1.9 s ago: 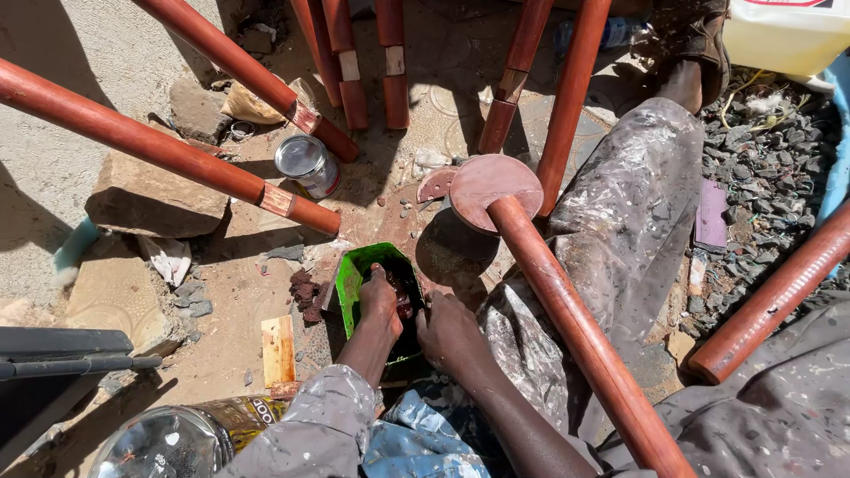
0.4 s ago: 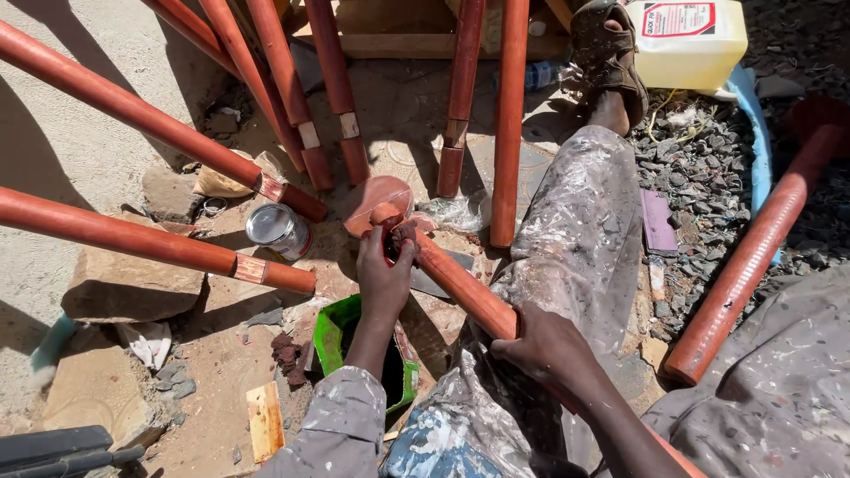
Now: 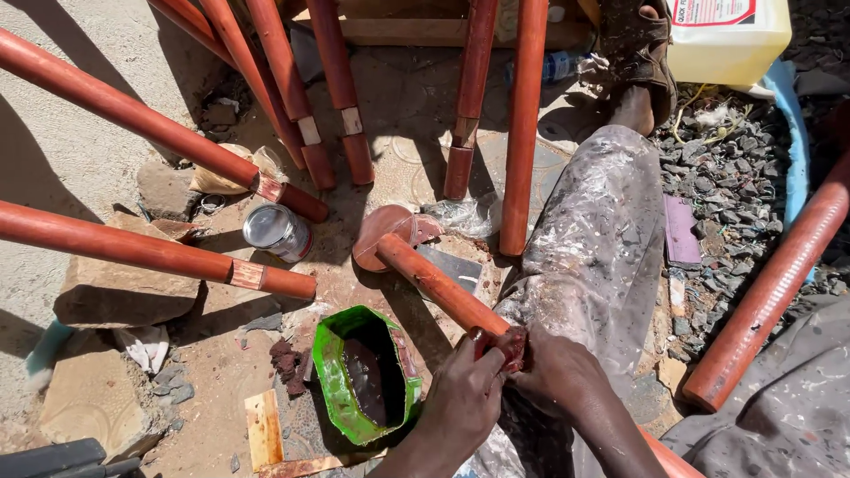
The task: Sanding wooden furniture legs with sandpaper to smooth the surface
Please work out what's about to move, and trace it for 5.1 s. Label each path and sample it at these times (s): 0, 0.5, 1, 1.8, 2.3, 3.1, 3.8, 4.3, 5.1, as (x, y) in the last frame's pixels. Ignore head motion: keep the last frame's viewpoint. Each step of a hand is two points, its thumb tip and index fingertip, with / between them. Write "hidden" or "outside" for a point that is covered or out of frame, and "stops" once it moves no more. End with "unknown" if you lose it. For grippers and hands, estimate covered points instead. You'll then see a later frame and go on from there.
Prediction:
red wooden leg with round disc end: (498, 332) (516, 350) (506, 348) (477, 327) (464, 339) (468, 334) (453, 315) (453, 323) (469, 335)
dark red stained rag: (509, 345) (484, 326) (429, 279) (386, 242) (375, 248) (467, 323) (404, 247) (423, 277) (431, 276)
left hand: (491, 375)/(513, 353) (488, 341)/(483, 319) (432, 278)/(427, 270) (384, 251)/(380, 238) (373, 252)/(374, 243) (449, 345)/(466, 325) (394, 263)/(398, 238) (411, 296)/(417, 268) (429, 285)/(428, 266)
right hand: (510, 377)/(529, 349) (601, 444)/(628, 437) (508, 437)/(543, 374) (449, 339)/(469, 309) (458, 372)/(464, 316) (468, 358)/(452, 324) (479, 353)/(461, 290) (482, 393)/(492, 314) outside/(563, 466)

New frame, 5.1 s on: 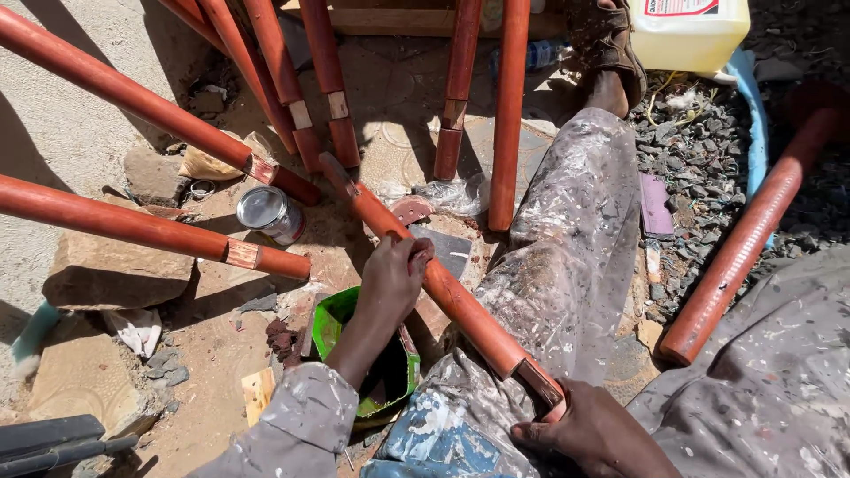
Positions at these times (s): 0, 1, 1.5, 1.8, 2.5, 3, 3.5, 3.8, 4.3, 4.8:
red wooden leg with round disc end: (458, 303) (456, 294) (472, 295) (458, 288) (490, 294) (503, 320) (508, 321) (488, 316) (468, 318) (500, 304)
dark red stained rag: (420, 250) (481, 306) (488, 303) (380, 227) (490, 281) (646, 384) (589, 370) (623, 436) (398, 263) (586, 361)
left hand: (418, 258)/(417, 241) (481, 315)/(478, 307) (492, 318)/(484, 306) (374, 233)/(371, 223) (497, 288)/(486, 287) (634, 431)/(654, 425) (567, 391)/(576, 366) (628, 466)/(624, 424) (401, 260)/(397, 254) (577, 383)/(576, 357)
right hand: (515, 434)/(548, 417) (552, 405)/(543, 378) (574, 390)/(546, 351) (590, 412)/(614, 393) (674, 355)/(607, 376) (760, 411)/(637, 368) (779, 416)/(641, 361) (713, 394)/(608, 376) (553, 433)/(561, 381) (660, 372)/(607, 433)

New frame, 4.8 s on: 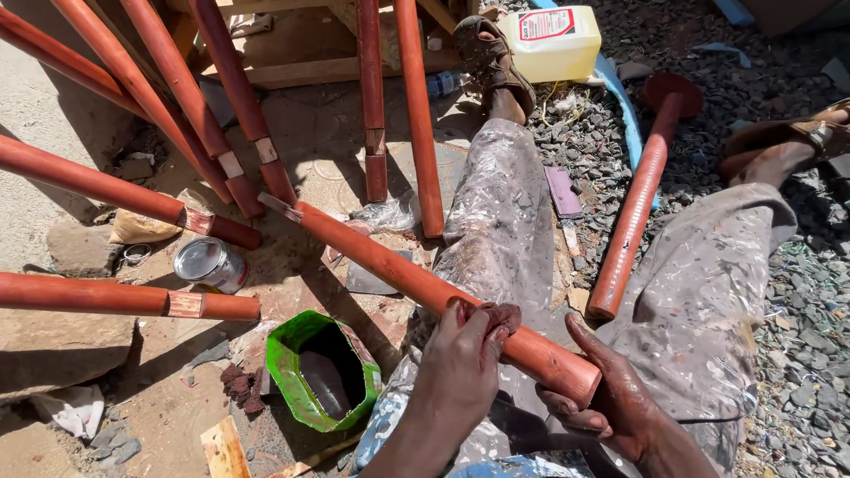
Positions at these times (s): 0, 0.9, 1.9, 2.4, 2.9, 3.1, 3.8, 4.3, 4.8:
red wooden leg with round disc end: (425, 288) (418, 285) (426, 278) (431, 285) (432, 288) (429, 284) (416, 277) (425, 284) (412, 273)
dark red stained rag: (502, 319) (570, 378) (557, 381) (457, 307) (499, 325) (510, 343) (391, 249) (359, 217) (348, 266)
left hand: (497, 339)/(494, 319) (568, 401)/(562, 377) (559, 411)/(547, 380) (452, 315)/(461, 297) (499, 334)/(502, 318) (492, 379)/(502, 344) (376, 264)/(382, 242) (354, 219)/(357, 216) (344, 255)/(346, 253)
right hand: (565, 315)/(535, 380) (564, 343)/(548, 361) (611, 339)/(539, 314) (604, 344)/(532, 318) (604, 344)/(537, 319) (603, 349)/(540, 323) (443, 340)/(473, 280) (428, 338)/(453, 282) (426, 308)/(442, 241)

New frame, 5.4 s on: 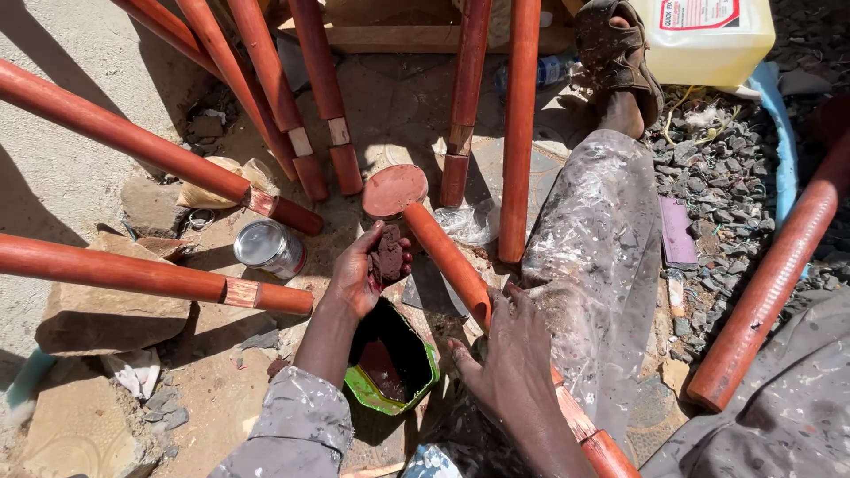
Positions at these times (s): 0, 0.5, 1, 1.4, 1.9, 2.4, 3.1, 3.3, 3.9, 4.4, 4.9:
red wooden leg with round disc end: (491, 319) (512, 344) (512, 344) (512, 344) (511, 346) (502, 328) (517, 335) (530, 327) (541, 336) (533, 323) (519, 300)
dark red stained rag: (388, 255) (358, 342) (374, 353) (388, 380) (431, 307) (410, 219) (453, 245) (441, 201) (459, 185) (458, 201) (487, 318)
left hand: (382, 224)/(398, 231) (328, 296)/(341, 331) (331, 304)/(349, 325) (367, 300)/(383, 333) (447, 311)/(440, 291) (411, 226)/(409, 213) (441, 257)/(455, 244) (439, 205)/(437, 198) (448, 200)/(452, 186) (444, 208)/(462, 193) (488, 363)/(501, 352)
right hand: (451, 343)/(495, 289) (396, 414)/(430, 346) (396, 431)/(435, 349) (395, 431)/(436, 352) (495, 393)/(528, 342) (510, 381)/(546, 338) (525, 382)/(566, 348) (545, 363)/(567, 344) (543, 388)/(569, 342) (543, 389)/(575, 348) (532, 242)/(548, 224)

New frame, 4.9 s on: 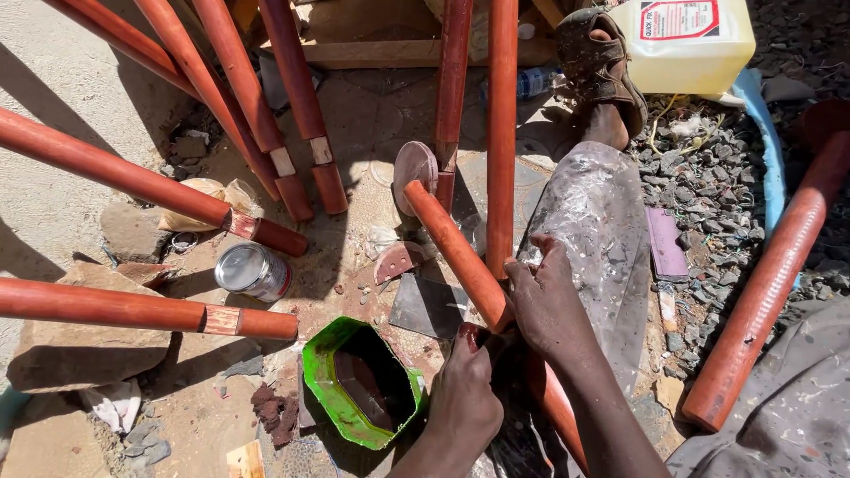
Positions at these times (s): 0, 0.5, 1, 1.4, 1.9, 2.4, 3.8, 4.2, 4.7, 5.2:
red wooden leg with round disc end: (505, 319) (494, 304) (620, 326) outside outside outside outside outside outside outside
dark red stained rag: (473, 337) (428, 247) (386, 257) (532, 366) (525, 432) (502, 424) (569, 391) (575, 344) (527, 362) (584, 472)
left hand: (475, 384)/(487, 372) (430, 240)/(424, 242) (366, 259)/(365, 244) (506, 383)/(528, 351) (492, 452)/(541, 426) (453, 460)/(512, 424) (555, 413)/(582, 389) (538, 358)/(589, 337) (488, 387)/(528, 361) outside/(602, 476)
right hand: (514, 261)/(531, 240) (457, 301)/(485, 265) (622, 395)/(630, 365) outside/(710, 474) outside/(616, 374) outside/(615, 370) outside/(616, 378) outside/(615, 381) outside/(614, 384) outside/(622, 411)

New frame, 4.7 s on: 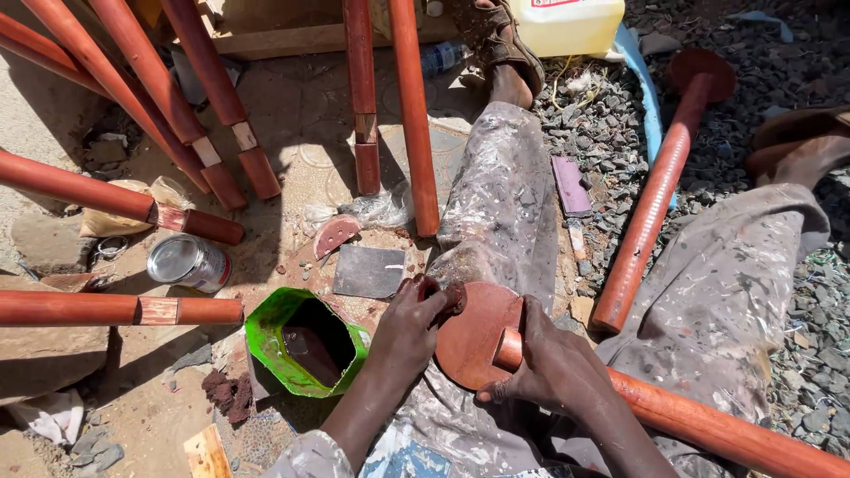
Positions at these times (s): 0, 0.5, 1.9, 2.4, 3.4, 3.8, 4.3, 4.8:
red wooden leg with round disc end: (644, 405) (646, 404) (676, 402) (673, 417) (667, 433) (688, 449) (671, 445) (657, 441)
dark red stained rag: (452, 299) (503, 378) (503, 335) (487, 308) (456, 312) (550, 348) (415, 355) (414, 359)
left hand: (420, 328)/(451, 298) (511, 406)/(518, 378) (513, 369)/(513, 364) (481, 325)/(492, 300) (437, 324)/(461, 294) (562, 405)/(558, 402) (410, 344)/(414, 336) (410, 358)/(408, 348)
right hand: (482, 402)/(523, 303) (513, 400)/(534, 326) (562, 380)/(534, 328) (547, 400)/(553, 354) (552, 420)/(550, 392) (541, 417)/(552, 393) (547, 422)/(548, 399) (554, 420)/(553, 397)

